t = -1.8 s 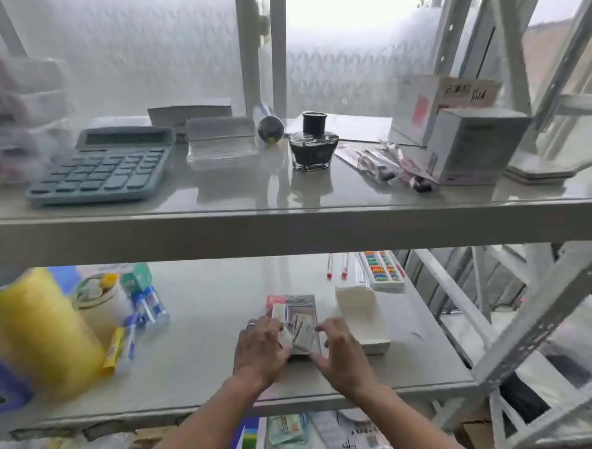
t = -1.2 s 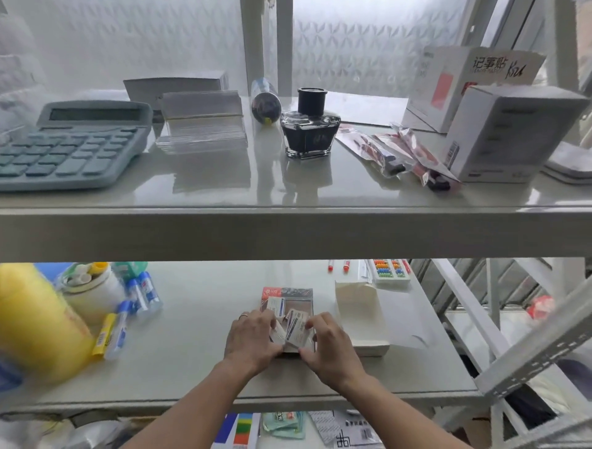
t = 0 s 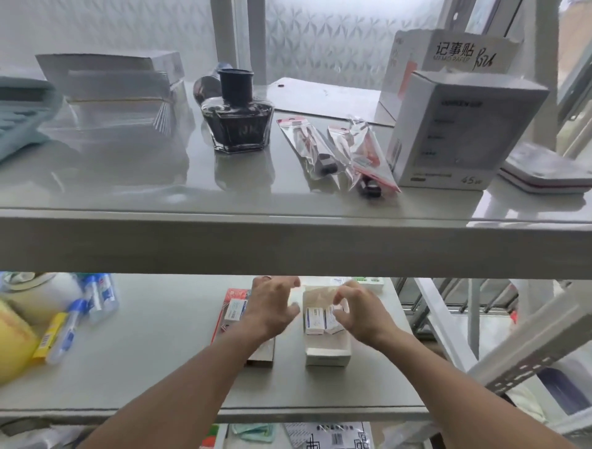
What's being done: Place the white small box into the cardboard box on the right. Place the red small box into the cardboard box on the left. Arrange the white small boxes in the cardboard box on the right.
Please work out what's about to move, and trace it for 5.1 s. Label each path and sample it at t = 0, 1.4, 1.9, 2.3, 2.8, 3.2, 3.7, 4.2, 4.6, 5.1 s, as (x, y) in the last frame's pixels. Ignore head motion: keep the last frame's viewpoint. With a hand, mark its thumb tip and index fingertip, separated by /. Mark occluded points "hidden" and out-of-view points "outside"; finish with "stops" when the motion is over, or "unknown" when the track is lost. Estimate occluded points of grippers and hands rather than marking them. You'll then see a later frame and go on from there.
small white box with blue print: (333, 321) (338, 339) stops
small white box with blue print: (235, 311) (235, 311) (235, 311) (235, 311) (235, 311) (235, 311) (235, 311) (235, 311) (235, 311) (318, 316)
small red box: (225, 328) (225, 328) (231, 322) (233, 326) (234, 330) (237, 329) stops
left hand: (296, 302)/(298, 285) (266, 306)/(272, 296) (228, 323)/(238, 309) (230, 334)/(241, 315) (233, 338)/(242, 313) (238, 339)/(246, 311) (237, 338)/(245, 305) (209, 359)/(211, 351) (218, 357)/(216, 350) (307, 311)/(313, 304)
right hand: (335, 311)/(335, 307) (328, 302)/(321, 292) (269, 323)/(264, 320) (260, 328)/(263, 324) (249, 338)/(258, 321) (245, 336)/(256, 319) (244, 337)/(255, 314) (266, 363)/(266, 344) (265, 355)/(264, 334) (339, 307)/(328, 308)

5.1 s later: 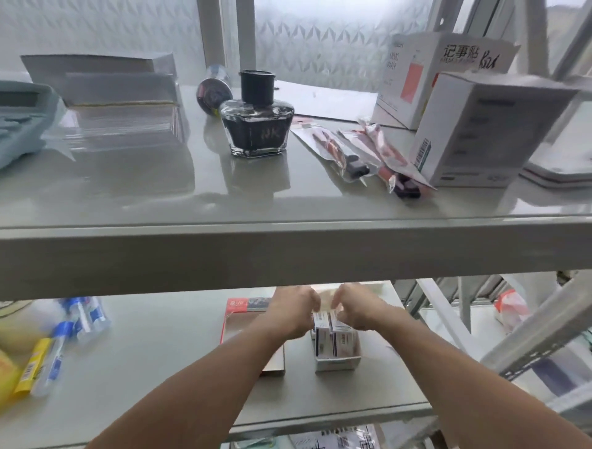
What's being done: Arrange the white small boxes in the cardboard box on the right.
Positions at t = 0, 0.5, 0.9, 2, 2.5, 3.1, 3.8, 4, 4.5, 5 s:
left hand: (313, 316)/(317, 309) (310, 319)/(315, 315) (315, 317)/(322, 312) (321, 331)/(323, 330) (326, 359)/(322, 319) (327, 351)/(325, 320) (234, 352)/(238, 343) (227, 381)/(229, 366) (230, 381)/(236, 379) (232, 378)/(237, 376)
right hand: (344, 310)/(333, 311) (344, 324)/(347, 319) (355, 314)/(349, 322) (345, 331)/(338, 325) (345, 357)/(335, 317) (342, 353)/(335, 317) (351, 355)/(349, 340) (351, 374)/(346, 358) (355, 362)/(350, 365) (355, 361)/(352, 361)

